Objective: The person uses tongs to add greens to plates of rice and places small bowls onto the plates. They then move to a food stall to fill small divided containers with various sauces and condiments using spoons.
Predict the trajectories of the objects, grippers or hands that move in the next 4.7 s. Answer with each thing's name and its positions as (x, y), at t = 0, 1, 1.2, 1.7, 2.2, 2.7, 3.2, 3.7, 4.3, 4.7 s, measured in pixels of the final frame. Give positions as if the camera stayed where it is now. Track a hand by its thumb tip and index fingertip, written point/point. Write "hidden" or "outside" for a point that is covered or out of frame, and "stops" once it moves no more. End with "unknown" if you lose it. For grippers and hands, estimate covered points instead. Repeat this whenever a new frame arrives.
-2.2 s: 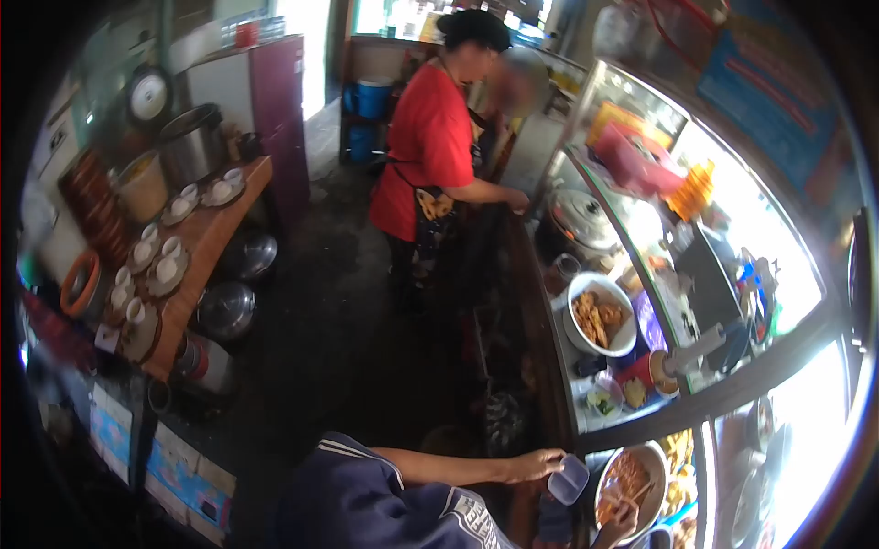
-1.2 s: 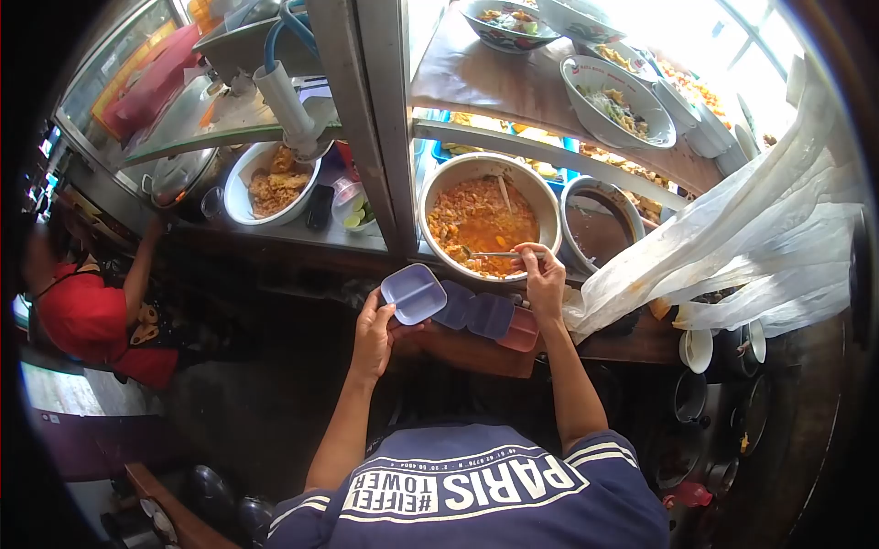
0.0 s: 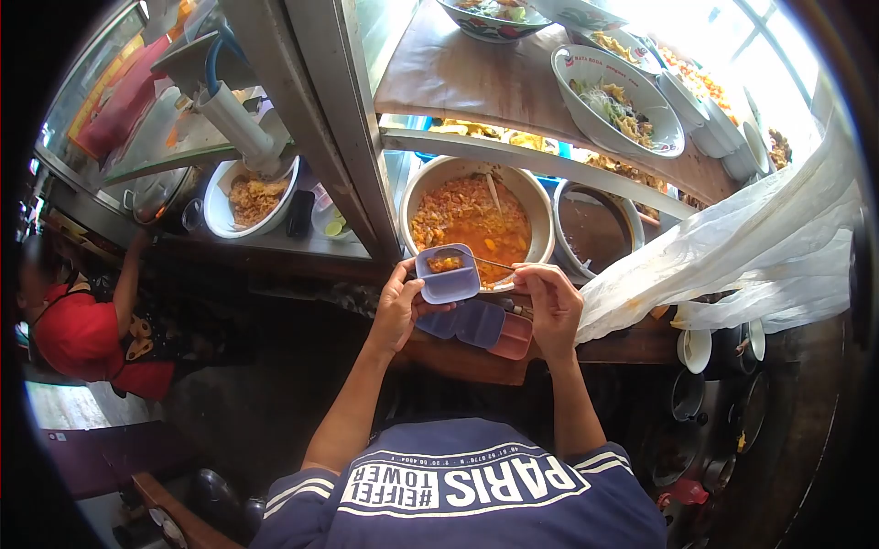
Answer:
blue divided sauce dish: (448, 273) (428, 275) (443, 267) (545, 240) (566, 236) (567, 231) (567, 223) (596, 237) (551, 234) (449, 358)
silver metal spoon: (488, 264) (497, 282) stops
sauce-stained metal spoon: (582, 266) (582, 263) (585, 264) (614, 269) (619, 256) (615, 269) (615, 262) (622, 254) (619, 256) (610, 279)
left hand: (421, 278)/(429, 258) (400, 284)/(406, 262) (415, 274)/(420, 252) (518, 235)/(523, 219) (543, 229)/(549, 215) (544, 224)/(550, 213) (546, 215)/(552, 205) (574, 228)/(581, 221) (523, 231)/(532, 215) (426, 353)/(436, 335)
right hand: (525, 277)/(518, 272) (578, 262)/(573, 241) (588, 265)/(589, 254) (634, 260)/(624, 263) (652, 265)/(641, 263) (653, 272)/(643, 270) (659, 275)/(649, 271) (669, 272)/(658, 268) (649, 274)/(642, 270) (551, 323)/(554, 325)

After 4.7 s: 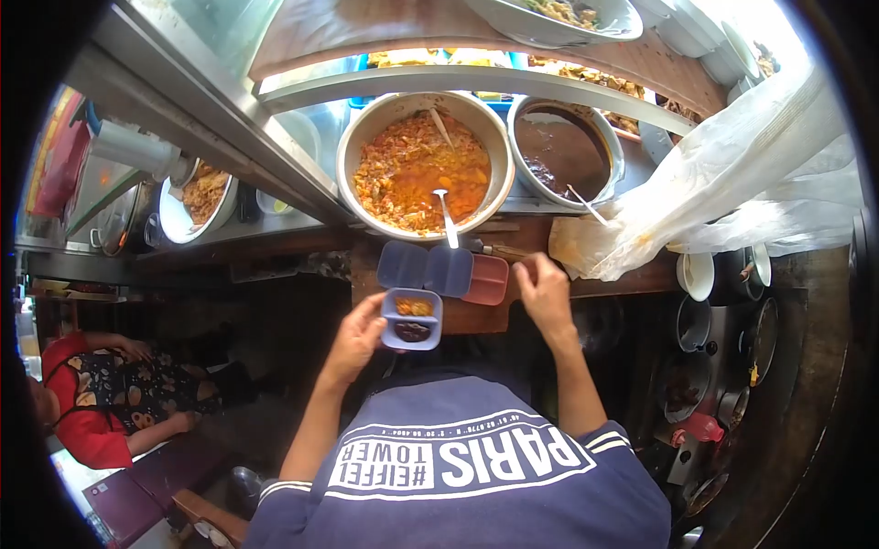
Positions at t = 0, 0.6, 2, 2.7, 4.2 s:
pink divided sauce dish: (486, 280) (519, 285) (501, 182) (507, 164) (356, 214)
sauce-stained metal spoon: (585, 205) (585, 205) (585, 188) (583, 178) (570, 198)
left hand: (386, 317)/(395, 295) (406, 314)/(404, 299) (477, 172)/(493, 161) (489, 158)/(493, 146) (329, 225)/(335, 200)
right hand: (523, 262)/(528, 264) (542, 286)/(543, 296) (624, 185)/(614, 181) (633, 189)/(625, 183) (456, 252)/(443, 228)

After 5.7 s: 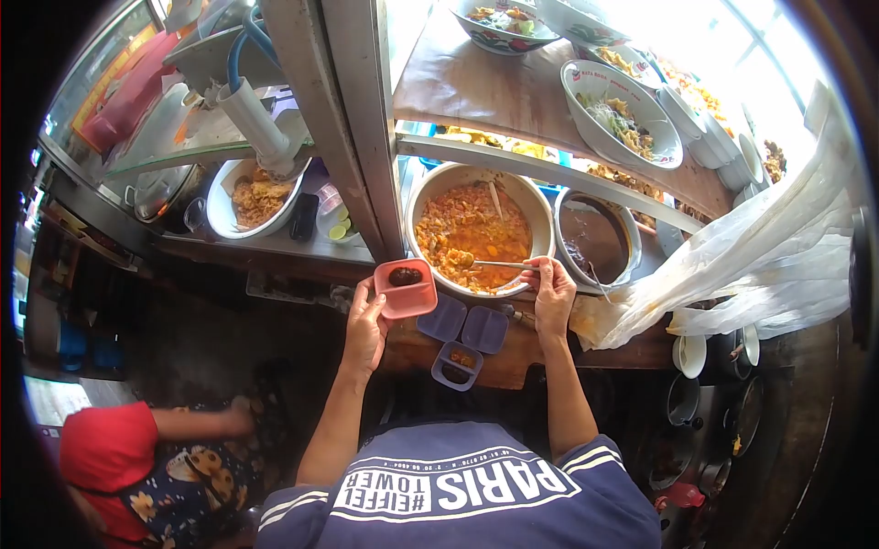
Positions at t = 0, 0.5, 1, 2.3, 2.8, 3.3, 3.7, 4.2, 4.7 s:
pink divided sauce dish: (405, 288) (443, 271) (441, 275) (426, 353) (417, 354) stops
blue divided sauce dish: (483, 329) (483, 329) (483, 329) (509, 340) (415, 333) (395, 319) (395, 310) (400, 294) (436, 280)
silver metal spoon: (494, 264) (485, 283) (484, 283) (506, 285) (503, 269) (481, 272) (490, 276) (481, 269) (486, 265)
left hand: (382, 294)/(386, 276) (417, 273)/(425, 258) (415, 278)/(423, 263) (425, 341)/(421, 323) (395, 322)/(406, 315) (364, 316)/(376, 308) (364, 309)/(375, 301) (373, 301)/(381, 291) (412, 293)/(417, 281)
right hand: (547, 259)/(532, 261) (548, 283)/(531, 284) (549, 293)/(532, 292) (529, 348)/(528, 354) (509, 290)/(509, 279) (508, 263)/(500, 267) (526, 269)/(513, 271) (522, 263)/(510, 265) (542, 270)/(527, 269)

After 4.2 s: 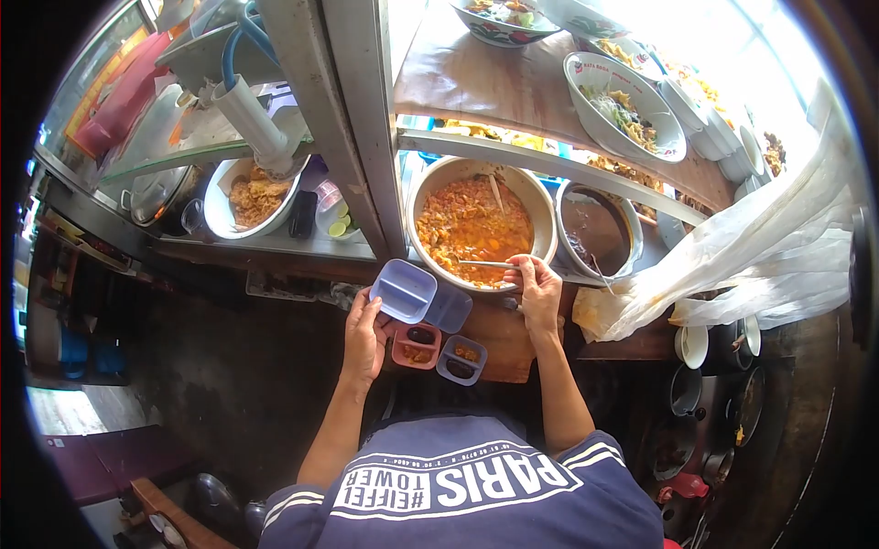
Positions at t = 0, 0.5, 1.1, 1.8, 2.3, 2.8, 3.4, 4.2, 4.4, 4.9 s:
blue divided sauce dish: (402, 291) (438, 276) (440, 277) (456, 261) (543, 228) (560, 222) (561, 216) (576, 218) (589, 228) (589, 235)
silver metal spoon: (483, 264) (489, 260) (488, 258) (508, 286) stops
sauce-stained metal spoon: (602, 272) (602, 272) (602, 272) (613, 273) (622, 265) (620, 262) (625, 262) (640, 253) (636, 251) (658, 248)
left hand: (376, 299)/(384, 288) (415, 289)/(420, 278) (417, 291)/(421, 277) (431, 276)/(435, 257) (516, 223)/(527, 222) (538, 215)/(549, 215) (543, 215)/(549, 212) (561, 222)/(564, 215) (570, 231)/(575, 224) (569, 243)/(574, 234)
right hand: (525, 257)/(513, 259) (546, 264)/(531, 263) (545, 275)/(534, 272) (598, 291)/(614, 265) (631, 264)/(626, 260) (640, 269)/(635, 263) (646, 272)/(640, 267) (665, 270)/(659, 263) (661, 267)/(655, 260) (684, 276)/(678, 269)

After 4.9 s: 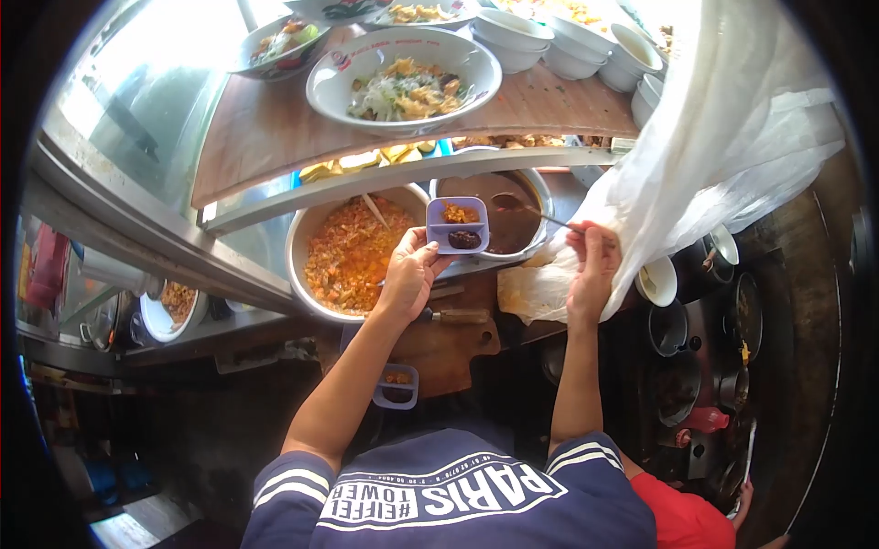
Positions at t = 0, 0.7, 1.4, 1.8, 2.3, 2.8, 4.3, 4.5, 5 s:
blue divided sauce dish: (457, 225) (454, 358) (447, 350) stops
blue divided sauce dish: (350, 339) (350, 339) (350, 339) (357, 342) (329, 316) (450, 232) (288, 344) (284, 353) (285, 352)
silver metal spoon: (395, 308) (395, 308) (395, 308) (395, 308) (395, 308) (395, 308) (379, 287) (382, 287) (373, 288)
sauce-stained metal spoon: (536, 213) (498, 236) (493, 229) (502, 232) (507, 231) (511, 224) (480, 264) stops
left hand: (435, 244)/(440, 231) (438, 369)/(444, 359) (338, 350)/(332, 342) (331, 341)/(329, 342) (317, 338)/(312, 302) (433, 237)/(430, 228) (268, 361)/(273, 344) (267, 371)/(269, 354) (265, 369)/(269, 355)
right hand: (590, 230)/(581, 224) (523, 238)/(517, 237) (517, 220)/(511, 220) (542, 223)/(533, 223) (552, 230)/(543, 228) (564, 232)/(553, 228) (386, 294)/(384, 290) (388, 275)/(388, 279) (401, 272)/(391, 275)

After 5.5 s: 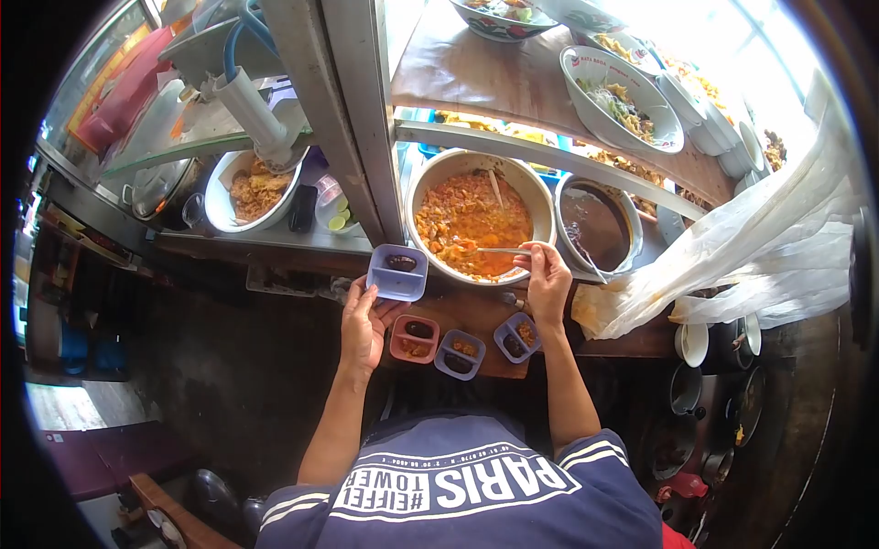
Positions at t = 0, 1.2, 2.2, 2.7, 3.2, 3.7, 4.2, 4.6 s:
blue divided sauce dish: (397, 273) (422, 259) (433, 251) (409, 258) (403, 260) (423, 255) (428, 263) (379, 321)
silver metal spoon: (494, 250) (503, 246) (504, 240) (483, 252) (492, 256) (493, 249) (499, 239) (472, 272)
left hand: (373, 287)/(378, 276) (402, 277)/(404, 265) (411, 271)/(412, 257) (388, 279)/(388, 266) (384, 281)/(384, 266) (402, 274)/(403, 260) (395, 271)/(405, 261) (345, 301)/(363, 302)
right hand: (536, 247)/(524, 247) (563, 246)/(549, 246) (559, 262)/(547, 258) (509, 242)/(502, 243) (531, 248)/(520, 250) (557, 244)/(541, 245) (554, 248)/(542, 245) (502, 301)/(505, 294)

